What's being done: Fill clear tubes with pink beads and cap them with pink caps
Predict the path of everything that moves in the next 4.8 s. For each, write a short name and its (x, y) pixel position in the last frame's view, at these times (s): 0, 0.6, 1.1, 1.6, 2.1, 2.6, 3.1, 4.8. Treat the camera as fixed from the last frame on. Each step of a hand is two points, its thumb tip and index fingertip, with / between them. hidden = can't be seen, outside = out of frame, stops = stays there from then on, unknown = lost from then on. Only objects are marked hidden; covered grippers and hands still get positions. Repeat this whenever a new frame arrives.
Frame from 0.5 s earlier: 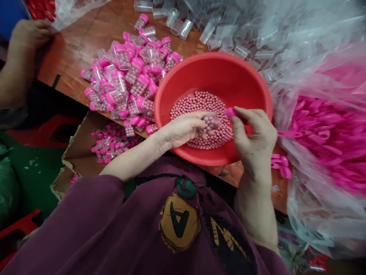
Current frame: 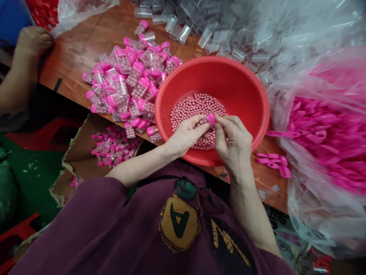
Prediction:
clear plastic tube: (203, 124) (206, 122) (206, 122) (218, 124) (214, 126) (221, 129) (219, 132) hidden
pink plastic cap: (211, 119) (216, 120) (214, 118) (223, 115) (223, 121) (228, 119) (224, 122) hidden
left hand: (213, 122)/(214, 121) (219, 123)/(220, 122) (217, 121)/(218, 120) (225, 116)/(227, 118) (224, 132)/(221, 119) (225, 122)/(233, 126) (221, 122)/(233, 123) (197, 53)/(184, 15)
right hand: (215, 124)/(208, 117) (220, 121)/(224, 109) (199, 130)/(214, 107) (205, 132)/(224, 105) (214, 129)/(220, 116) (208, 133)/(227, 110) (208, 133)/(220, 117) (239, 76)/(255, 57)

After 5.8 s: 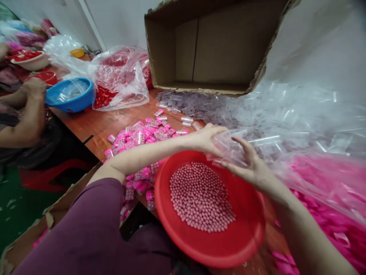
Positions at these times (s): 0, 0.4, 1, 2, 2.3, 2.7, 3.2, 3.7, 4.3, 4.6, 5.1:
bunch of empty clear tubes: (230, 148) (198, 187) (189, 206) (185, 201) (177, 187) (182, 198) (181, 182) stops
clear plastic tube: hidden hidden hidden hidden hidden hidden (228, 197) (218, 194) (210, 206) (207, 204) (204, 206)
right hand: (220, 162)/(228, 136) (201, 204)/(201, 183) (201, 203)/(203, 187) (196, 204)/(194, 202) (178, 208)/(185, 196) (195, 213)/(200, 207) (206, 215)/(201, 208) (242, 212)/(234, 200) (205, 216)/(214, 206) (207, 210)/(215, 206) (214, 202)/(214, 198)

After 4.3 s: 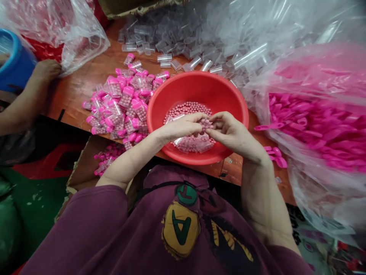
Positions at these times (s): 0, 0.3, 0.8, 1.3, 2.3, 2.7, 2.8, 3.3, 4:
clear plastic tube: (205, 124) (202, 123) (200, 128) (200, 134) (202, 137) (209, 135) stops
pink plastic cap: hidden hidden hidden hidden (261, 140) (226, 125) (214, 125) (220, 125) (215, 126)
left hand: (202, 132)/(209, 126) (199, 131)/(205, 124) (208, 114)/(207, 126) (212, 118)/(207, 127) (209, 127)/(210, 128) (216, 129)/(217, 126) (216, 128)/(217, 126) (214, 126)/(215, 125) (214, 129)/(218, 127)
right hand: (202, 131)/(209, 123) (202, 125)/(210, 123) (208, 121)/(208, 119) (265, 142)/(258, 137) (256, 141)/(256, 134) (227, 130)/(227, 123) (217, 129)/(214, 125) (218, 130)/(222, 113) (219, 130)/(214, 124)

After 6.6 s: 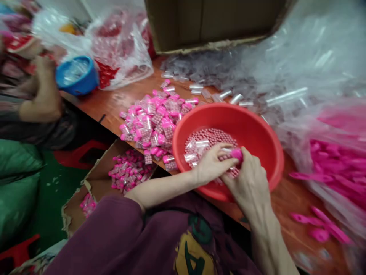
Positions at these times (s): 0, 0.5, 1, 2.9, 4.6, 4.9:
right hand: (217, 162)/(235, 143) (215, 162)/(228, 148) (216, 162)/(228, 145) (218, 154)/(212, 146) (341, 227)/(325, 220) (307, 206)/(307, 209)

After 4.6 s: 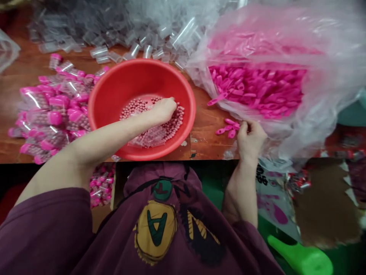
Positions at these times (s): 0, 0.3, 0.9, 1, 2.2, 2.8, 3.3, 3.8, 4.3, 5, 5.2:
clear plastic tube: hidden hidden (157, 110) (153, 116) (154, 122) (153, 124) (151, 124) (152, 119) (147, 119) (157, 117) (156, 119)
pink plastic cap: hidden (222, 129) (174, 98) (163, 111) (170, 103) (165, 108) (162, 112) (156, 111) (154, 112) (161, 110) (159, 112)
right hand: (241, 121)/(235, 122) (226, 119)/(228, 121) (178, 89)/(187, 76) (164, 102)/(168, 94) (175, 109)/(171, 104) (167, 111)/(166, 108) (167, 114)/(164, 112) (159, 113)/(158, 111) (164, 119)/(157, 108) (157, 127)/(155, 104) (157, 128)/(155, 105)

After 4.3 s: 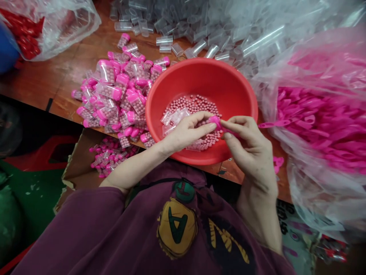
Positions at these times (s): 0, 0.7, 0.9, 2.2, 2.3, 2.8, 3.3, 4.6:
clear plastic tube: hidden hidden hidden (182, 106) (196, 117) (207, 119) hidden (201, 132)
left hand: (230, 125)/(218, 123) (221, 125)/(216, 122) (220, 127)/(217, 125) (179, 108)/(177, 109) (188, 120)/(187, 119) (209, 125)/(212, 117) (193, 97)/(192, 101) (205, 112)/(210, 127)
right hand: (222, 132)/(221, 119) (203, 135)/(215, 112) (203, 135)/(214, 114) (193, 134)/(194, 113) (193, 131)/(194, 112) (203, 128)/(210, 98) (226, 129)/(217, 123) (215, 133)/(207, 126)

